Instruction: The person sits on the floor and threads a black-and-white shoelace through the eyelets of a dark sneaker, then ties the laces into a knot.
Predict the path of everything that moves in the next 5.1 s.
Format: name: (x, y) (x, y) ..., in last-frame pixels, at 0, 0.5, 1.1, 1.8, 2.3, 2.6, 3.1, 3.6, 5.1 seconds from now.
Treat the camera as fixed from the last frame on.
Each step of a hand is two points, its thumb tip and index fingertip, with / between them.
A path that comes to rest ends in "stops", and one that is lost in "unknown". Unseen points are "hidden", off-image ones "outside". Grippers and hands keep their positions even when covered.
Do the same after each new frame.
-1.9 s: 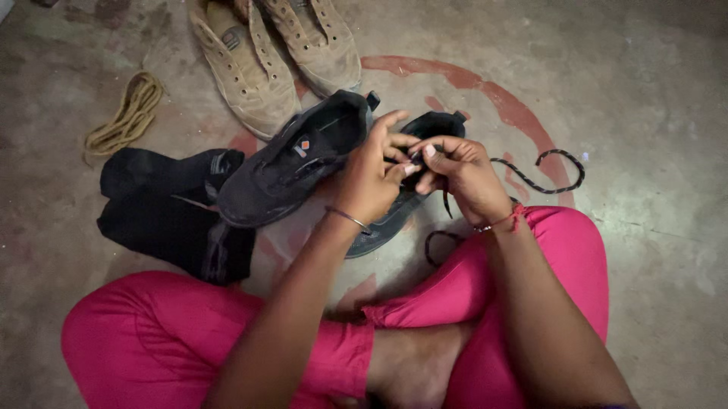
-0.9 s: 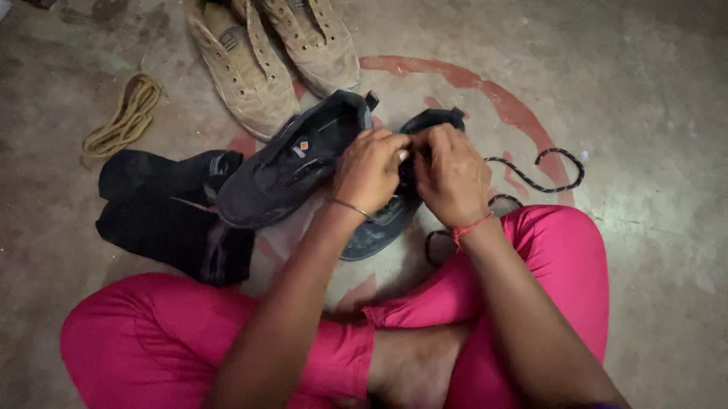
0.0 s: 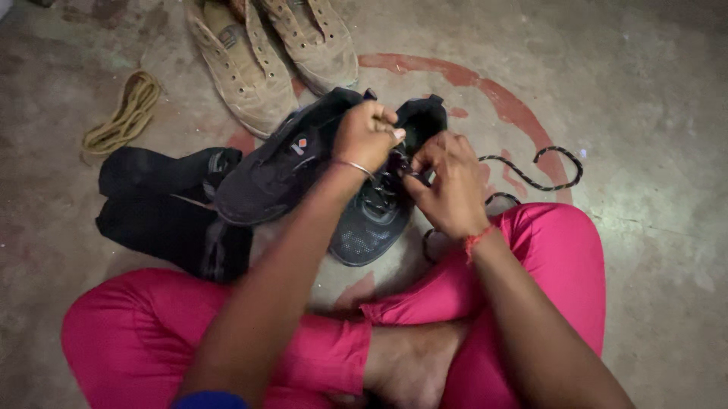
dark sneaker with laces and dusty toe: (387, 184) (387, 181) (399, 192) (402, 164) (449, 154) (505, 88) (533, 77) stops
dark sneaker with orange tongue logo: (290, 159) (290, 159) (290, 159) (290, 159) (290, 159) (335, 164) (321, 157) (369, 203) (357, 212)
left hand: (408, 128)/(399, 115) (405, 131)/(391, 107) (420, 121)/(409, 123) (386, 186)/(358, 153) (396, 219)/(388, 162) (384, 166)/(390, 134) (280, 143)/(262, 133) (356, 192)/(354, 188) (354, 153)/(357, 127)
right hand: (409, 177)/(419, 168) (415, 183)/(422, 175) (412, 175)/(421, 176) (446, 176)/(457, 118) (473, 174)/(493, 147) (546, 96)/(567, 72) (484, 165)/(503, 149) (456, 190)/(465, 185) (380, 175)/(379, 135)

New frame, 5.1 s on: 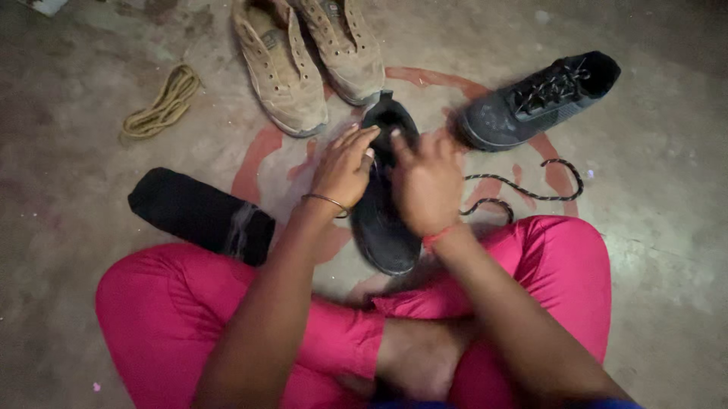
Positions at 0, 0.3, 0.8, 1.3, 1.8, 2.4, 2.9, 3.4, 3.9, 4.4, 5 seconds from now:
dark sneaker with orange tongue logo: (382, 193) (386, 187) (383, 210) (387, 207) (388, 204) (383, 207) (388, 202) (395, 198) (401, 215) (397, 202) (365, 158)
black sock with grey cuff: hidden (404, 204) (410, 231) (415, 257) (421, 283) (405, 248) (431, 168) (434, 260) (433, 254) (428, 245) (450, 140)
left hand: (372, 154)/(377, 130) (371, 159)/(379, 138) (374, 167)/(385, 148) (372, 169)/(384, 153) (373, 168)/(382, 152) (368, 150)/(383, 157) (372, 150)/(385, 155) (375, 153)/(384, 156) (393, 182)/(400, 168) (404, 185)/(392, 175) (363, 148)/(348, 143)
right hand: (397, 173)/(400, 136) (404, 236)/(397, 214) (402, 218)/(404, 183) (380, 307)/(360, 272) (397, 324)/(370, 310) (407, 297)/(387, 262) (423, 224)/(413, 167) (411, 304)/(391, 269) (457, 246)/(434, 234) (409, 228)/(417, 190) (478, 107)/(482, 94)

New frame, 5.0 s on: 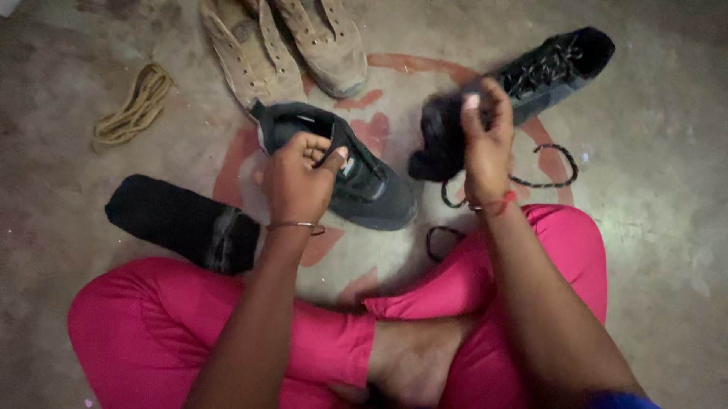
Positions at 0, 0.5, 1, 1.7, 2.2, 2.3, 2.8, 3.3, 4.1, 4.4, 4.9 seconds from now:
dark sneaker with orange tongue logo: (347, 170) (350, 185) (349, 176) (349, 176) (349, 176) (349, 176) (349, 176) (349, 176) (349, 176) (349, 176) (362, 164)
black sock with grey cuff: (439, 139) (419, 110) stops
black-and-white shoelace: (518, 182) (522, 183) (427, 199) (479, 150) (412, 187) (420, 186) (425, 183) (396, 162) (343, 148) (367, 185) (277, 222)
left hand: (347, 152)/(331, 148) (341, 158)/(326, 152) (430, 198)/(436, 156) (316, 171)/(319, 166) (387, 196)/(390, 186) (382, 195)/(384, 185) (398, 204)/(395, 176) (206, 127)/(199, 129) (179, 131)/(179, 135) (243, 208)/(226, 210) (384, 178)/(371, 171)
right hand: (467, 101)/(472, 86) (451, 201)/(466, 198) (436, 193)/(428, 185) (568, 143)/(575, 134) (432, 189)/(417, 186) (452, 181)/(436, 180) (449, 183)/(432, 183) (473, 176)/(461, 173) (470, 170)/(464, 168) (513, 166)/(515, 163) (396, 195)/(402, 163)

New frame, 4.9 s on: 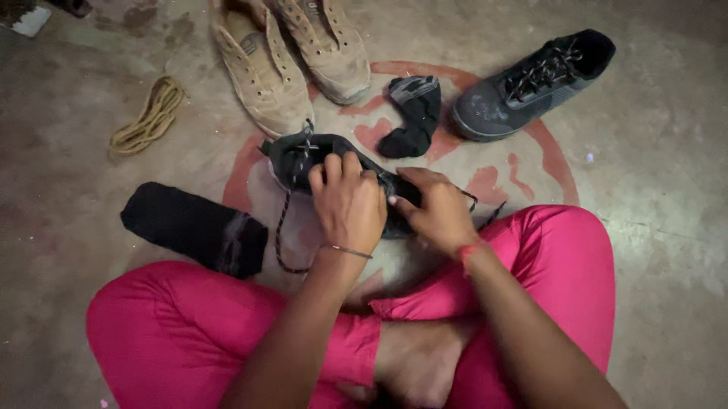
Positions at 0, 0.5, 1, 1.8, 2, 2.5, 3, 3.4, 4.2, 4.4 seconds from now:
dark sneaker with orange tongue logo: (358, 170) (360, 163) (357, 166) (343, 196) (326, 169) stops
black-and-white shoelace: (281, 227) (284, 222) (285, 219) (361, 257) (381, 254) (386, 247) (385, 244) (385, 239) (407, 198) (407, 198)
left hand: (384, 185)/(371, 178) (382, 181)/(376, 181) (386, 199)/(391, 190) (331, 170)/(329, 166) (392, 202)/(394, 197) (394, 190)/(392, 180) (395, 194)/(394, 183) (397, 196)/(400, 187) (399, 204)/(395, 193) (401, 202)/(395, 193)
right hand: (397, 202)/(402, 171) (397, 188)/(394, 172) (398, 194)/(401, 176) (405, 187)/(401, 175) (418, 173)/(400, 167) (426, 181)/(412, 169) (421, 195)/(409, 186) (421, 194)/(412, 191) (417, 199)/(415, 198) (416, 200)/(416, 200)

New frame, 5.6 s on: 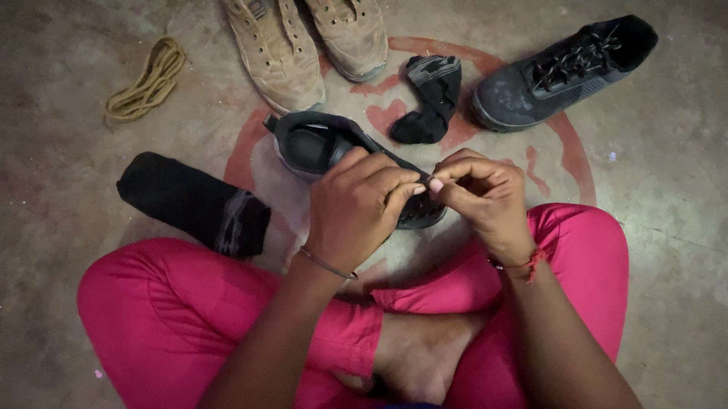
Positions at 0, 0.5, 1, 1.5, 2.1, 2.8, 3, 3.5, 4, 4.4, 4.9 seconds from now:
left hand: (418, 185)/(413, 178) (417, 186)/(412, 178) (413, 188)/(411, 180) (413, 192)/(413, 185) (413, 196)/(410, 194) (416, 183)/(420, 169) (419, 180)/(421, 165) (416, 179)/(419, 167) (423, 192)/(431, 178) (422, 197)/(433, 181) (419, 207)/(433, 187)
right hand: (436, 185)/(435, 184) (437, 185)/(435, 185) (431, 190)/(428, 182) (430, 194)/(427, 184) (427, 197)/(429, 187) (436, 185)/(433, 173) (450, 174)/(442, 178) (441, 183)/(441, 180) (449, 181)/(452, 177) (446, 183)/(451, 175) (443, 189)/(446, 179)

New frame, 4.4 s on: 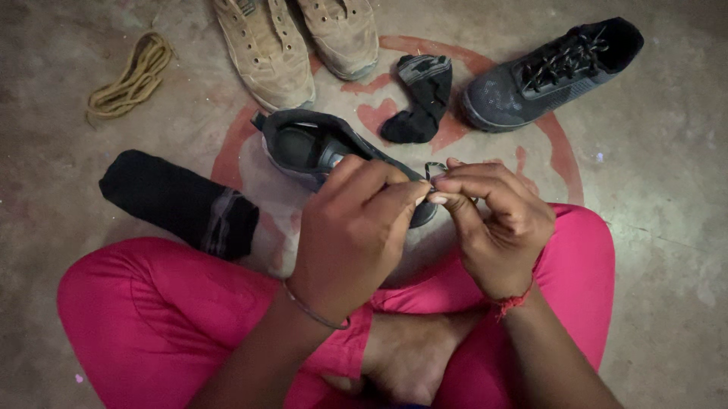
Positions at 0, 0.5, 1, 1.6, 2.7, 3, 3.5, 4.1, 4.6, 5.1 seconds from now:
black-and-white shoelace: (431, 182) (430, 180) (433, 179) (432, 181) (427, 181) (424, 188) (425, 192) (427, 201) (421, 194) (419, 194)
left hand: (413, 201)/(425, 185) (411, 211)/(425, 190) (412, 206)/(427, 188) (414, 206)/(426, 190) (412, 193)/(410, 179) (405, 195)/(405, 186) (406, 193)/(402, 188) (396, 215)/(413, 194) (404, 199)/(400, 194) (398, 196)/(399, 188)
right hand: (438, 185)/(443, 178) (435, 192)/(438, 182) (440, 201)/(444, 188) (448, 197)/(484, 168) (435, 195)/(437, 183) (435, 196)/(432, 192) (436, 204)/(439, 173) (439, 206)/(433, 201) (432, 203)/(433, 194) (431, 208)/(425, 194)

